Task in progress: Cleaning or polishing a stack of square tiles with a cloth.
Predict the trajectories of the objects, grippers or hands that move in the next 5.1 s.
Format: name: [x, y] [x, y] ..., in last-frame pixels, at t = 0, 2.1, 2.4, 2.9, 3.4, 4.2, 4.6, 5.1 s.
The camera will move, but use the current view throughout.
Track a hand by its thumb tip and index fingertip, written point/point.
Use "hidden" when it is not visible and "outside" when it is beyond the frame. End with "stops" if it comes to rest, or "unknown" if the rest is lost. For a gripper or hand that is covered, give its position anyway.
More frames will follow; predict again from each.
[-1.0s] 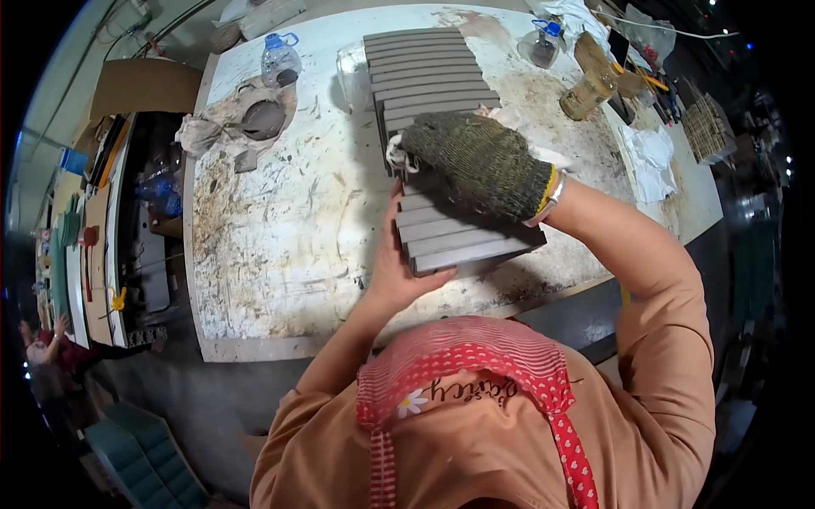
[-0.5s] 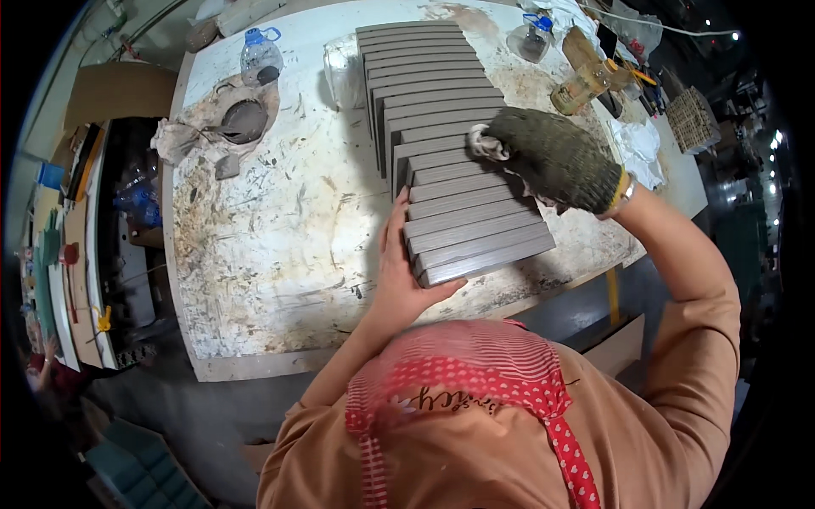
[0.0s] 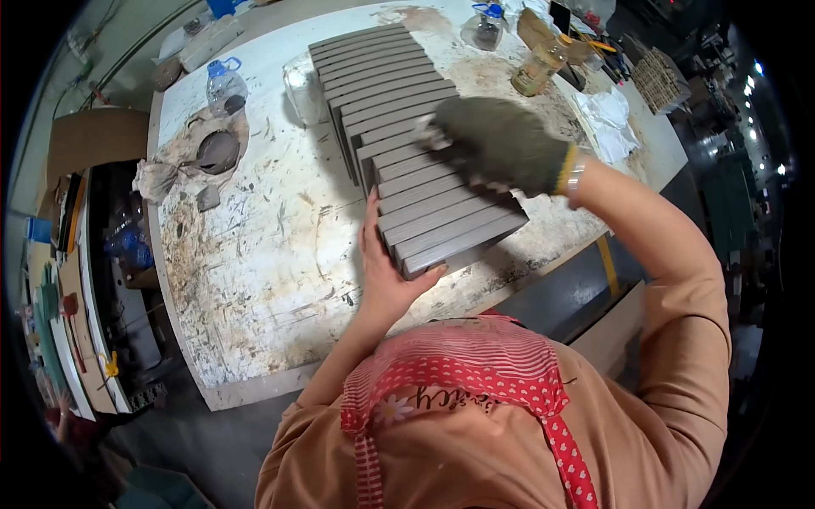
stained pinkish-white cloth: [439, 137] [522, 130] [444, 138] [546, 172] [432, 182] [412, 185] [419, 218] [446, 216]
left hand: [440, 270]/[374, 202] [397, 190]/[395, 150] [380, 181]/[395, 156] [382, 188]/[376, 144] [433, 263]/[401, 194] [439, 254]/[402, 186] stops
right hand: [446, 161]/[450, 154] [501, 93]/[492, 73] [452, 155]/[451, 145] [530, 158]/[524, 130] [445, 201]/[437, 178] [443, 208]/[440, 183] [454, 239]/[451, 214] [465, 239]/[446, 216]

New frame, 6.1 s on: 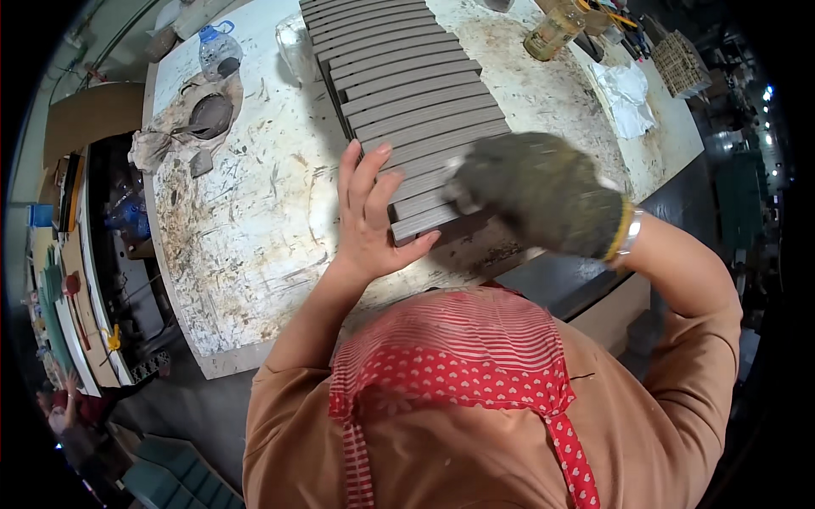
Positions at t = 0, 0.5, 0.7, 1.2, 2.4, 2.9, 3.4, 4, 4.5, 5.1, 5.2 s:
stack of gray square tiles: [410, 104] [416, 99] [413, 102] [401, 102] [418, 122] [423, 118] [420, 119] [429, 125] [421, 120] stops
stained pinkish-white cloth: [461, 188] [433, 195] [577, 190] [533, 137] [475, 165] [435, 174] [480, 143] [546, 126] [538, 176] [540, 137] [534, 131]
left hand: [432, 232]/[399, 171] [436, 231]/[402, 169] [431, 236]/[395, 168] [265, 13]/[271, 15] [301, 22]/[328, 19] [304, 20]/[331, 18] [303, 21]/[330, 20] [309, 20]/[333, 20] [310, 62]/[287, 43] [449, 279]/[397, 183] [449, 270]/[403, 184]
right hand: [496, 212]/[467, 179] [473, 225]/[451, 184] [569, 174]/[570, 151] [533, 116]/[526, 108] [487, 189]/[459, 164] [481, 181]/[444, 161] [492, 155]/[459, 133] [534, 115]/[530, 99] [517, 154]/[508, 137] [540, 121]/[529, 98] [535, 116]/[521, 92]

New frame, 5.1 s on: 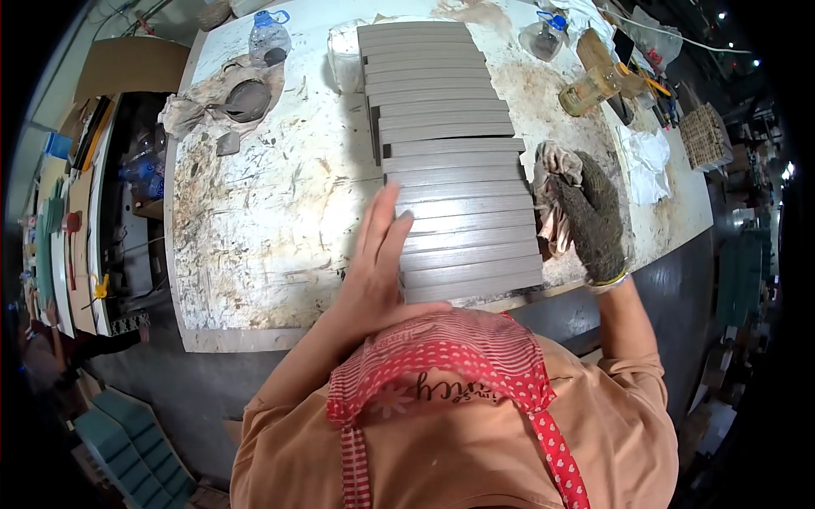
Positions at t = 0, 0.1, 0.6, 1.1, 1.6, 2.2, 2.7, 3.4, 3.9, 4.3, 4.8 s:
stack of gray square tiles: [446, 155] [446, 155] [440, 156] [441, 151] [443, 152] [440, 160] [439, 166] [441, 147] [443, 132] [415, 144] [427, 167]
stained pinkish-white cloth: [555, 193] [552, 188] [483, 172] [519, 179] [544, 177] [419, 242] [441, 269] [568, 235] [584, 154] stops
left hand: [443, 311]/[415, 212] [445, 302]/[420, 215] [444, 299]/[426, 222] [438, 316]/[432, 218] [436, 298]/[415, 197] [433, 298]/[411, 186] [430, 291]/[433, 206] [427, 273]/[428, 193] [369, 227]/[333, 157] [321, 29]/[335, 31] [343, 39]/[371, 53]
right hand: [559, 179]/[554, 155] [556, 175]/[547, 150] [469, 186]/[483, 181] [512, 180]/[509, 172] [536, 183]/[534, 164] [454, 271]/[435, 239] [455, 305]/[437, 275] [578, 227]/[574, 212] [523, 116]/[517, 107] [479, 35]/[465, 32] [459, 61]/[446, 56]

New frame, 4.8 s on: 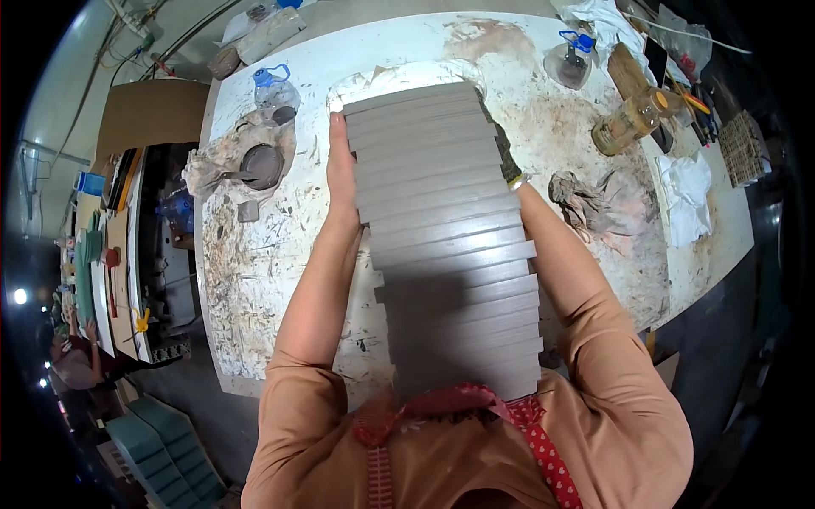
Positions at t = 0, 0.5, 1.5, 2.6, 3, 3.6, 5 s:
stack of gray square tiles: [446, 235] [462, 248] [417, 239] [473, 240] [551, 259] [443, 285] [450, 249]
left hand: [334, 114]/[373, 116] [347, 216]/[351, 205] [433, 394]/[410, 361] [376, 137]/[410, 135] [468, 152]/[483, 142] [370, 409]/[381, 336] [336, 309]/[332, 268]
right hand: [473, 113]/[461, 102] [487, 117]/[477, 103] [453, 129]/[444, 105] [529, 208]/[506, 196] [613, 246]/[595, 223] [443, 166]/[447, 151] [552, 318]/[557, 275]

